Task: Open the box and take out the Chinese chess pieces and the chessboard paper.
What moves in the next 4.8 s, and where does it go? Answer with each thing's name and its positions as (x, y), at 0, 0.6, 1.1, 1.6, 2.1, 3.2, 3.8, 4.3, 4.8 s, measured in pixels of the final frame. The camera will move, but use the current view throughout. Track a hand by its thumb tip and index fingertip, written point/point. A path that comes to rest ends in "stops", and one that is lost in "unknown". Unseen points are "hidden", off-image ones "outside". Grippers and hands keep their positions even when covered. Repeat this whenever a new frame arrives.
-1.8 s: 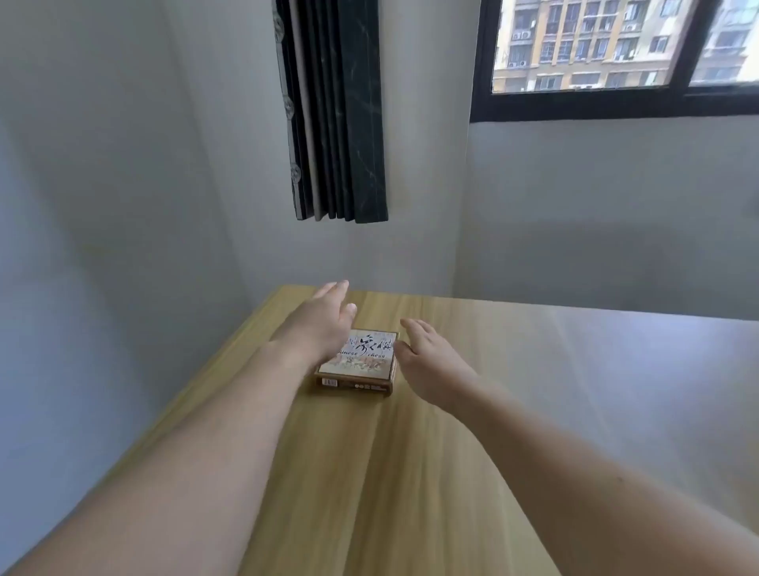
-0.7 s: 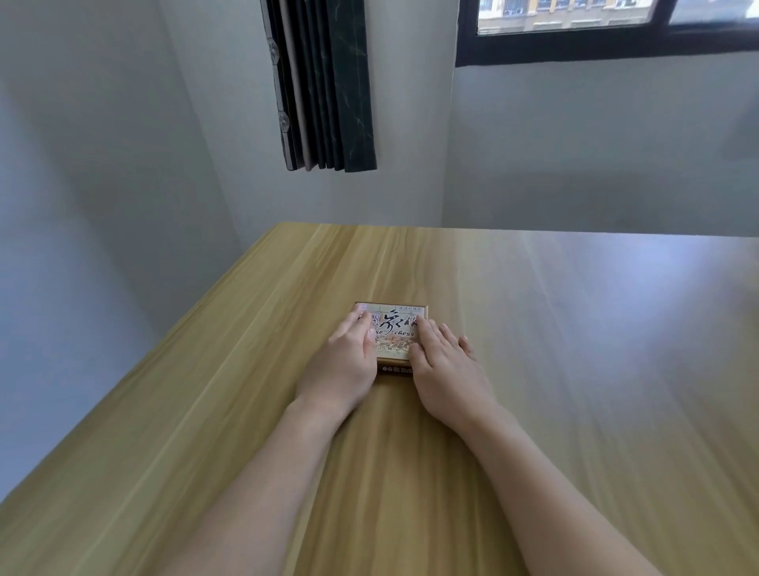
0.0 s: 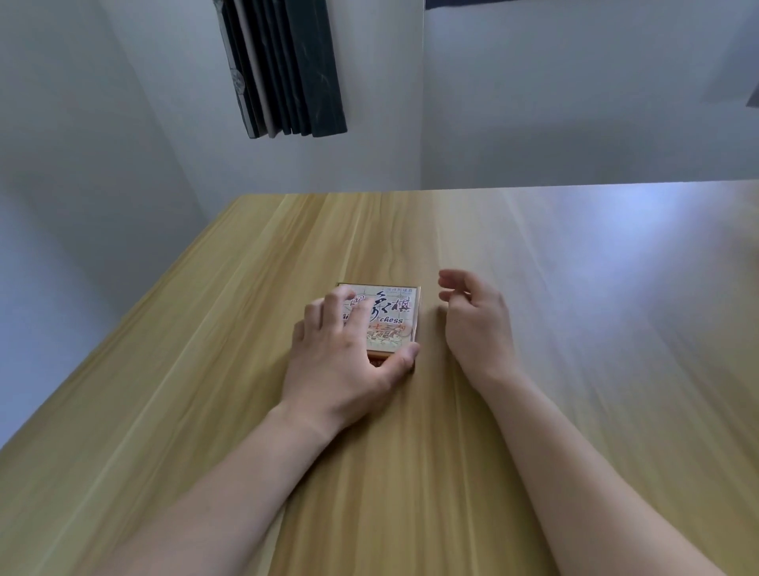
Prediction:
printed chess box lid: (379, 318) (381, 316) (369, 275) (277, 291) (237, 292) (194, 297) stops
white chess box tray: (379, 359) (382, 357) (384, 334) (354, 329) (351, 328) (365, 332) (361, 328) (365, 328) (370, 316)
folded chessboard paper: hidden hidden (361, 319) (361, 319) (361, 319) (360, 320) (289, 296) (296, 292) (280, 294)
left hand: (413, 344)/(371, 295) (415, 343)/(372, 300) (360, 290)/(363, 284) (232, 282)/(225, 263) (262, 298)/(271, 315) (355, 311)/(359, 285) (255, 290)/(262, 285) (289, 292)/(309, 281) (321, 297)/(349, 301)
right hand: (456, 294)/(437, 274) (441, 297)/(420, 280) (427, 297)/(415, 273) (373, 321)/(363, 287) (359, 328)/(360, 292) (406, 307)/(402, 280) (396, 306)/(396, 279) (407, 297)/(403, 272) (413, 288)/(417, 266)

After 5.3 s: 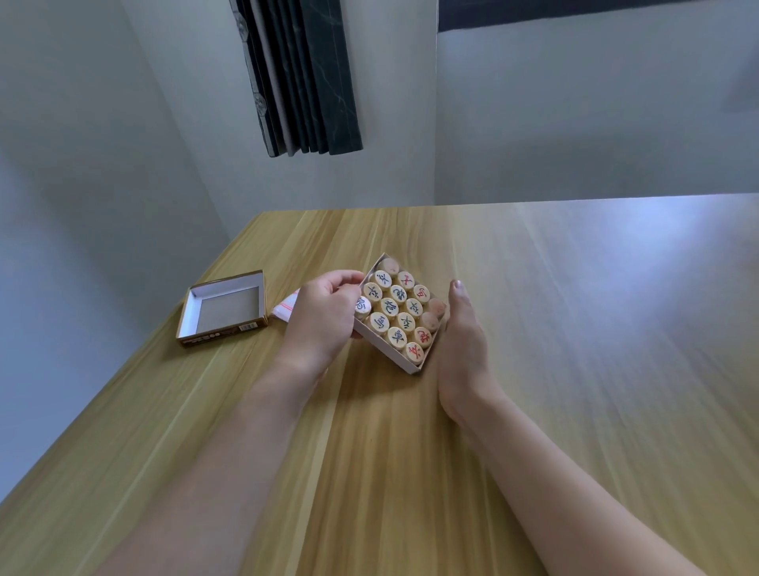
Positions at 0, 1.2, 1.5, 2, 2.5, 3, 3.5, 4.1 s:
white chess box tray: (397, 314) (444, 311) (444, 311) (447, 311) (441, 308) (444, 308) (427, 302) (418, 296)
left hand: (355, 286)/(373, 280) (442, 275)/(445, 315) (440, 275)/(450, 311) (449, 279)/(467, 313) (438, 277)/(420, 331) (439, 285)/(427, 335) (430, 285)/(404, 337) (412, 281)/(392, 319)
right hand: (441, 274)/(423, 284) (477, 277)/(467, 255) (479, 274)/(454, 258) (486, 284)/(469, 268) (490, 293)/(468, 277) (492, 292)/(474, 277) (501, 289)/(472, 276) (497, 285)/(469, 274)

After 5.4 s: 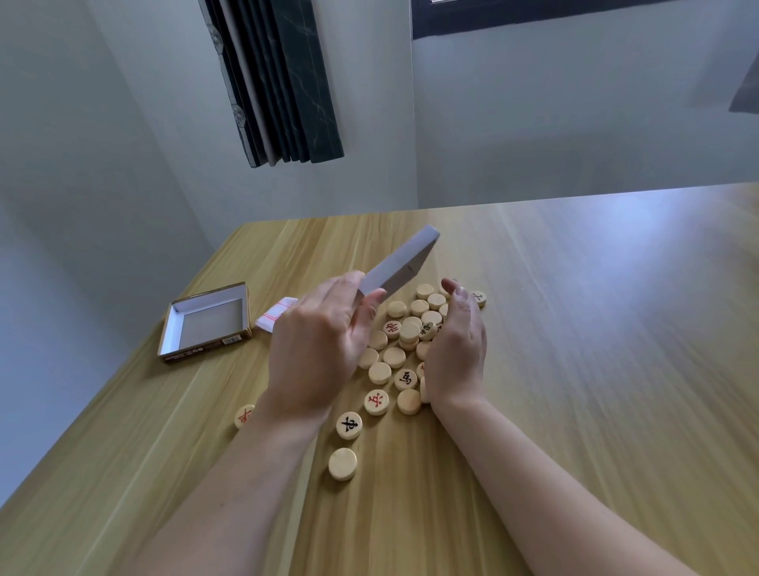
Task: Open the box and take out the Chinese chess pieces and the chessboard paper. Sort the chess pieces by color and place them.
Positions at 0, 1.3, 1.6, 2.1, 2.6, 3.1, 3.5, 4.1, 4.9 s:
white chess box tray: (397, 266) (328, 274) stops
left hand: (378, 290)/(360, 275) (280, 303)/(294, 300) (275, 380)/(270, 360) (347, 493)/(336, 435) (368, 529)/(385, 465) (380, 487)/(389, 470) (305, 494)/(341, 464) (323, 421)/(367, 392) (367, 381)/(380, 375)
right hand: (466, 294)/(441, 274) (444, 296)/(428, 272) (440, 326)/(431, 291) (469, 485)/(455, 433) (479, 494)/(458, 426) (452, 449)/(444, 440) (460, 441)/(456, 440) (462, 390)/(433, 381) (436, 401)/(450, 397)

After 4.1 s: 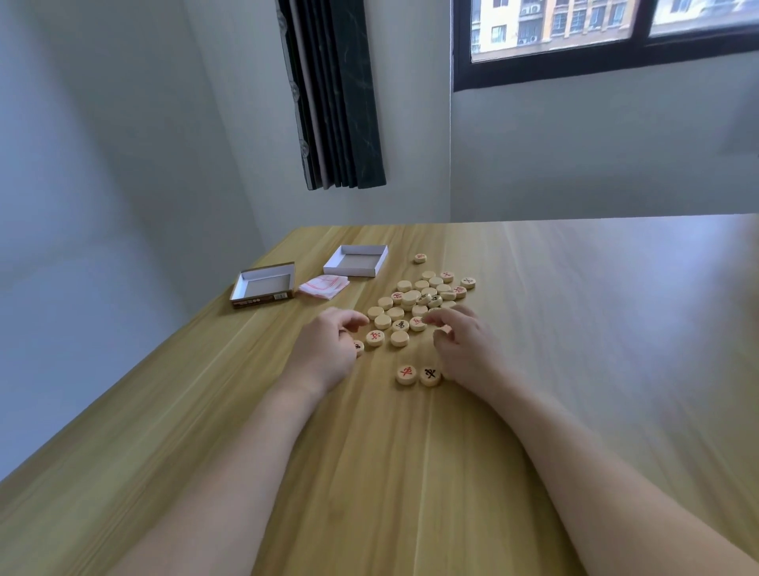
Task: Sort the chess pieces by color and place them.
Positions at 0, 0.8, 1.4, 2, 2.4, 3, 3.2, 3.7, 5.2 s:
red soldier chess piece: hidden (378, 321) (378, 320) (407, 340) stops
left hand: (336, 333)/(369, 321) (372, 325)/(382, 320) (381, 316)/(389, 317) (410, 329)/(413, 330) (388, 308)/(404, 301) (410, 300)/(406, 298) (416, 300)/(412, 293) (418, 297)/(420, 297) (402, 300)/(405, 310)
right hand: (437, 328)/(417, 322) (417, 335)/(428, 335) (430, 318)/(427, 324) (447, 312)/(428, 301) (457, 307)/(438, 300) (437, 298)/(421, 304) (459, 292)/(452, 286) (454, 292)/(458, 307) (449, 300)/(447, 297)

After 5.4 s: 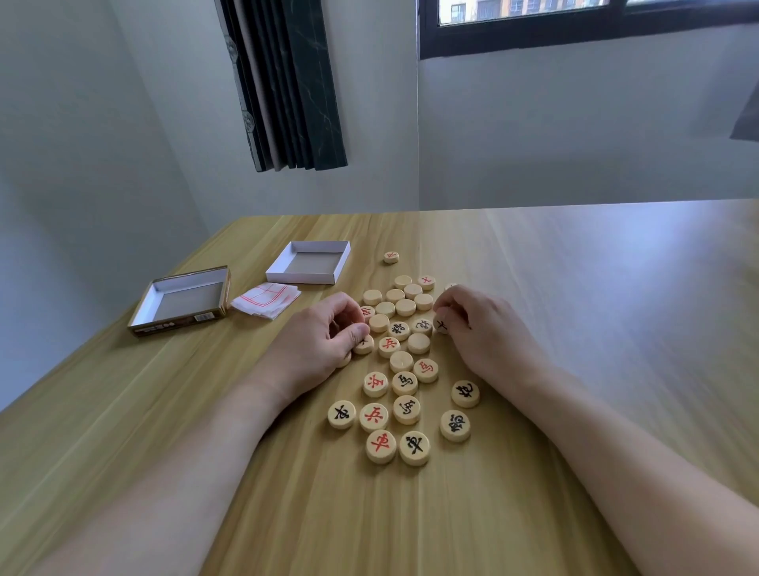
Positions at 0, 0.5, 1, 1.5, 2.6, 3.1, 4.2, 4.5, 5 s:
black soldier chess piece: hidden hidden (426, 358) (451, 374) stops
black elephant chess piece: hidden hidden (347, 347) (352, 366) stops
black soldier chess piece: (364, 343) (399, 361) stops
left hand: (368, 323)/(366, 329) (345, 356)/(361, 335) (352, 330)/(357, 334) (337, 327)/(360, 315) (383, 341)/(365, 328) (362, 330)/(380, 321) (365, 322)/(371, 323) (366, 321)/(373, 321) (365, 288)/(371, 281)
right hand: (442, 305)/(434, 306) (425, 333)/(404, 328) (416, 318)/(413, 330) (409, 321)/(410, 325) (403, 315)/(403, 322) (436, 301)/(412, 308) (423, 304)/(426, 305) (425, 306)/(428, 313) (425, 276)/(410, 276)

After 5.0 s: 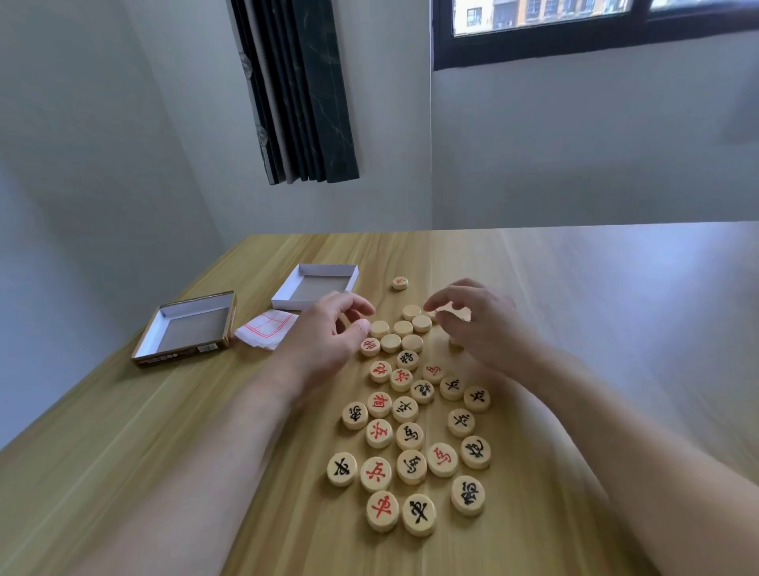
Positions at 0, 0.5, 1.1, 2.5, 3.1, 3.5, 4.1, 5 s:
red-marked wooden chess piece: (412, 312) (412, 312) (412, 312) (412, 312) (424, 319) (423, 322) (418, 319) (422, 331)
left hand: (370, 321)/(377, 313) (389, 328)/(399, 316) (392, 332)/(399, 320) (400, 328)/(396, 329) (407, 327)/(401, 324) (408, 331)/(400, 320) (396, 311)/(394, 322) (368, 308)/(388, 301)
right hand: (433, 309)/(418, 309) (415, 320)/(411, 316) (417, 307)/(418, 315) (418, 326)/(426, 337) (425, 307)/(419, 312) (416, 312)/(417, 306) (429, 300)/(414, 296) (428, 304)/(422, 309)

